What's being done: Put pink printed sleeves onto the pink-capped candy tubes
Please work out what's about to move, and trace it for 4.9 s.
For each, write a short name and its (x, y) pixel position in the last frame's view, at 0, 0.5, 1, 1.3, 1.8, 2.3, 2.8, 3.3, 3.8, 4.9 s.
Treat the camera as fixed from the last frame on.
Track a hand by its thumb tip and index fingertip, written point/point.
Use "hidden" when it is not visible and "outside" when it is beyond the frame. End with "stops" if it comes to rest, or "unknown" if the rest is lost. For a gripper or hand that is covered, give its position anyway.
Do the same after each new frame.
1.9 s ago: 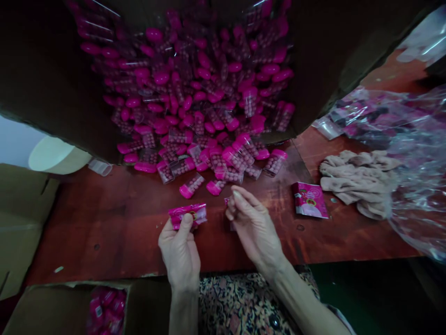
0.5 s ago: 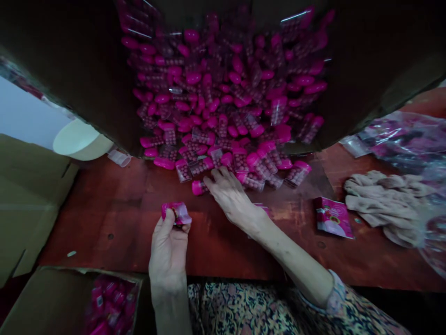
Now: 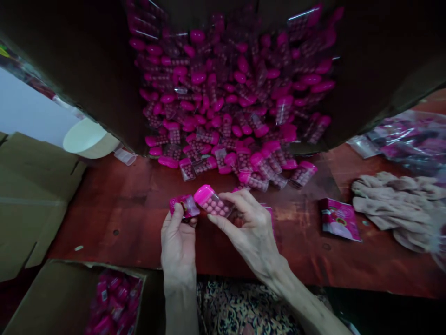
pink printed sleeve: (185, 207) (193, 207) (205, 197) (206, 195) (204, 198) (219, 202) (217, 206) (224, 206) (228, 208) (225, 210)
pink-capped candy tube: (212, 202) (224, 216) (230, 223) (235, 221) (237, 223) (238, 232) (241, 229) (244, 234) (247, 236) (238, 236)
left hand: (180, 201)/(180, 201) (196, 201)/(193, 201) (216, 195)/(213, 199) (216, 195)/(224, 205) (213, 197)/(224, 206) (220, 209)/(227, 214) (223, 217)/(231, 217) (226, 219)/(238, 217) (236, 226)/(245, 230) (228, 221)/(240, 211)
right hand: (214, 214)/(218, 199) (226, 226)/(226, 212) (232, 232)/(234, 220) (237, 230)/(239, 215) (242, 237)/(243, 219) (240, 245)/(240, 227) (242, 242)/(245, 222) (243, 245)/(248, 229) (247, 249)/(256, 231) (234, 249)/(239, 222)

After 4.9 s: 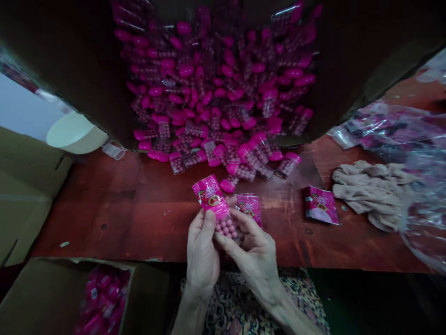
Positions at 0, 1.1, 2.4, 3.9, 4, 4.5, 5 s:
left hand: (213, 207)/(225, 198) (209, 212)/(222, 207) (123, 243)/(130, 234) unknown
right hand: (220, 234)/(225, 209) (229, 233)/(222, 222) (392, 213)/(379, 212) (385, 201)/(373, 189) (384, 204)/(380, 188) (251, 210)/(247, 212) (251, 227)/(254, 202)

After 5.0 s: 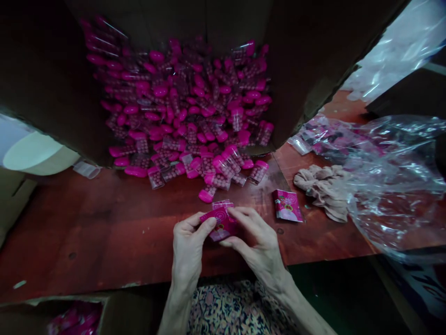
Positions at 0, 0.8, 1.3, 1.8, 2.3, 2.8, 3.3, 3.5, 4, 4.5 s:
pink printed sleeve: (220, 223) (182, 223) (161, 220) (159, 214) (170, 215) (177, 203) (177, 203) (176, 205) (174, 205) (180, 202)
pink-capped candy tube: (208, 194) (208, 194) (198, 191) (195, 209) (193, 220) (200, 215) (197, 218) (197, 219) (193, 220) (197, 217)
left hand: (216, 217)/(218, 215) (175, 215)/(174, 216) (154, 209)/(155, 214) (152, 211)/(153, 208) (162, 207)/(165, 208) (181, 207)/(174, 203) (182, 210)/(171, 203) (183, 212)/(172, 204) (181, 209)/(178, 204) (186, 210)/(186, 205)
right hand: (224, 234)/(225, 210) (198, 212)/(191, 205) (204, 191)/(197, 186) (189, 215)/(193, 205) (182, 226)/(190, 216) (190, 218)/(198, 209) (189, 221)/(197, 211) (189, 223)/(197, 212) (190, 226)/(196, 207) (195, 223)/(194, 226)

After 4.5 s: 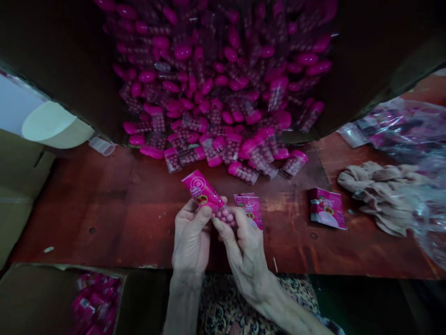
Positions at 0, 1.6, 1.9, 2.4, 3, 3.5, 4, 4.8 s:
pink printed sleeve: (249, 211) (249, 211) (249, 211) (247, 213) (226, 220) (199, 206) (194, 199) (206, 196)
pink-capped candy tube: (243, 172) (243, 172) (243, 172) (243, 172) (243, 172) (244, 168) (232, 207) (235, 210)
right hand: (220, 219)/(218, 221) (379, 189)/(373, 191) (302, 204)/(303, 193) (258, 222)/(248, 221) (238, 222)/(235, 242) (246, 177)/(244, 171) (244, 208)/(233, 213) (243, 215)/(236, 225)

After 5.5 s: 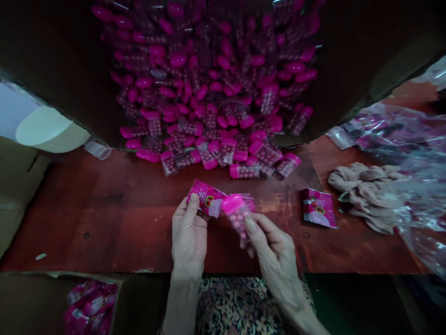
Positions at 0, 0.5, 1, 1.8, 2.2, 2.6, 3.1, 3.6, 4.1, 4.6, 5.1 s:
pink printed sleeve: (207, 199) (198, 203) (208, 202) (211, 191) (215, 188) (215, 189) (212, 191) (210, 190) (212, 193) (209, 195) (204, 192)
pink-capped candy tube: (238, 215) (232, 222) (229, 220) (229, 215) (231, 214) (234, 213) (231, 215) (229, 216) (234, 218) (231, 218) (239, 215)
left hand: (198, 192)/(199, 194) (186, 192)/(188, 194) (196, 193)/(202, 196) (215, 196)/(217, 195) (222, 196)/(226, 192) (224, 194)/(231, 194) (215, 194)/(228, 196) (213, 192)/(230, 196) (218, 193)/(236, 194) (220, 196)/(231, 199) (221, 193)/(234, 193)
right hand: (246, 219)/(237, 226) (243, 228)/(233, 231) (236, 223)/(227, 232) (237, 221)/(227, 220) (237, 224)/(229, 218) (239, 224)/(232, 214) (238, 226)/(230, 215) (238, 228)/(229, 212) (241, 224)/(231, 212) (239, 227)/(229, 211) (239, 222)/(237, 207)

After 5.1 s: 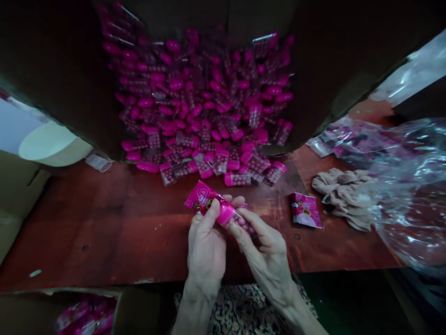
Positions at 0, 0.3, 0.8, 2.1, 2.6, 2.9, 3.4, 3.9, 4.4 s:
pink printed sleeve: (202, 198) (201, 199) (205, 200) (204, 205) (203, 206) (198, 196) (223, 196) (230, 202) (216, 205)
pink-capped candy tube: (233, 218) (234, 218) (236, 225) (225, 231) (228, 227) (219, 228) (233, 226) (241, 231) (233, 232)
left hand: (217, 198)/(228, 198) (216, 198)/(233, 196) (216, 199)/(238, 200) (208, 219)/(223, 211) (223, 220)/(234, 210) (204, 205)/(221, 201) (222, 207)/(240, 205) (229, 219)/(242, 212) (222, 212)/(235, 205)
right hand: (234, 224)/(232, 210) (239, 227)/(235, 205) (241, 235)/(239, 211) (226, 237)/(218, 233) (224, 237)/(217, 221) (214, 238)/(208, 238) (233, 236)/(226, 227) (239, 239)/(230, 232) (231, 243)/(221, 225)

